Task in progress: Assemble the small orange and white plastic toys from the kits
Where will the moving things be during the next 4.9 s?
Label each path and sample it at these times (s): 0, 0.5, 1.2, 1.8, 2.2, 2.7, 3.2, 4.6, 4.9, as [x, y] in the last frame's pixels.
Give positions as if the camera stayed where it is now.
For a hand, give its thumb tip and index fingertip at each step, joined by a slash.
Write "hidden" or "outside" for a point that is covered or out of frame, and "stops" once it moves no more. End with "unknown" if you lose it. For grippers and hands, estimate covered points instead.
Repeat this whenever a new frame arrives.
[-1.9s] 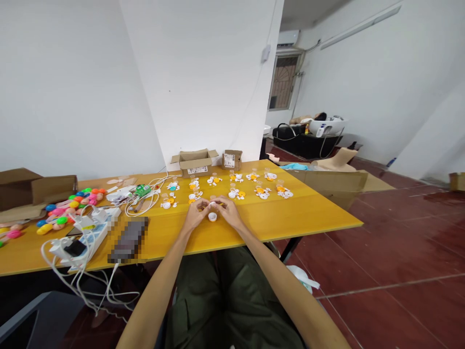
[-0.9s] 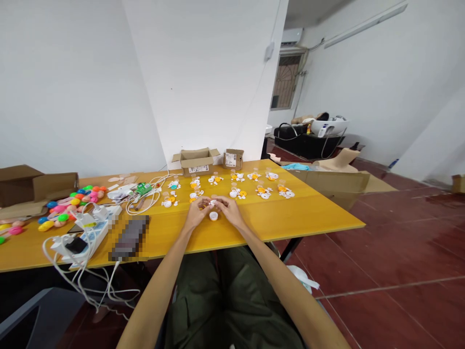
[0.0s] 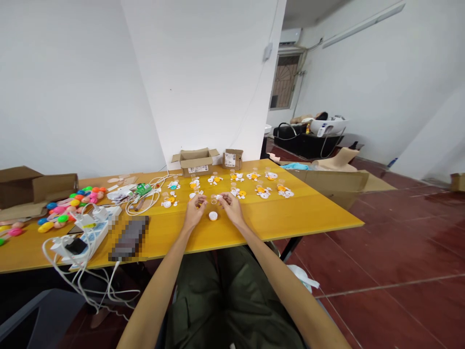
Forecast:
small white plastic toy part: [219, 197] [222, 196] [220, 198] [217, 201] [216, 202] [213, 206] stops
left hand: [207, 202]/[207, 199] [199, 197]/[200, 194] [220, 217]/[215, 213] [217, 216]/[215, 209] [217, 216]/[214, 209] [218, 216]/[214, 210] stops
right hand: [217, 197]/[217, 198] [221, 195]/[219, 195] [219, 196]/[218, 198] [215, 200]/[212, 199] [215, 201]/[215, 202] [211, 207]/[209, 208] stops

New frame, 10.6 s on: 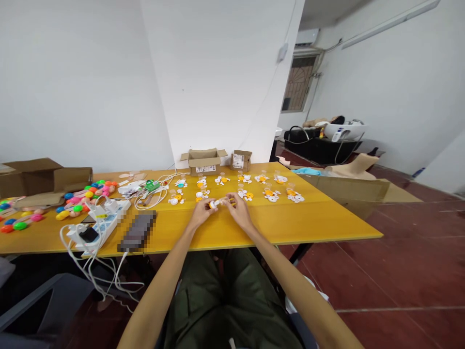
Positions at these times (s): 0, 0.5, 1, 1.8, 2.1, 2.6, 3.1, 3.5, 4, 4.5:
left hand: [218, 210]/[217, 202] [220, 211]/[219, 201] [221, 211]/[218, 203] [220, 205]/[220, 207] [220, 204]/[220, 207] [221, 209]/[220, 204] [220, 208]/[219, 204] [220, 206]/[219, 205] [217, 198]/[214, 210] [220, 204]/[218, 207]
right hand: [223, 200]/[223, 198] [220, 204]/[221, 199] [219, 207]/[219, 203] [218, 207]/[219, 203] [218, 206]/[219, 204] [219, 201]/[221, 210] [218, 203]/[219, 206] [218, 203]/[220, 206] [218, 207]/[218, 203] [218, 203]/[220, 209]

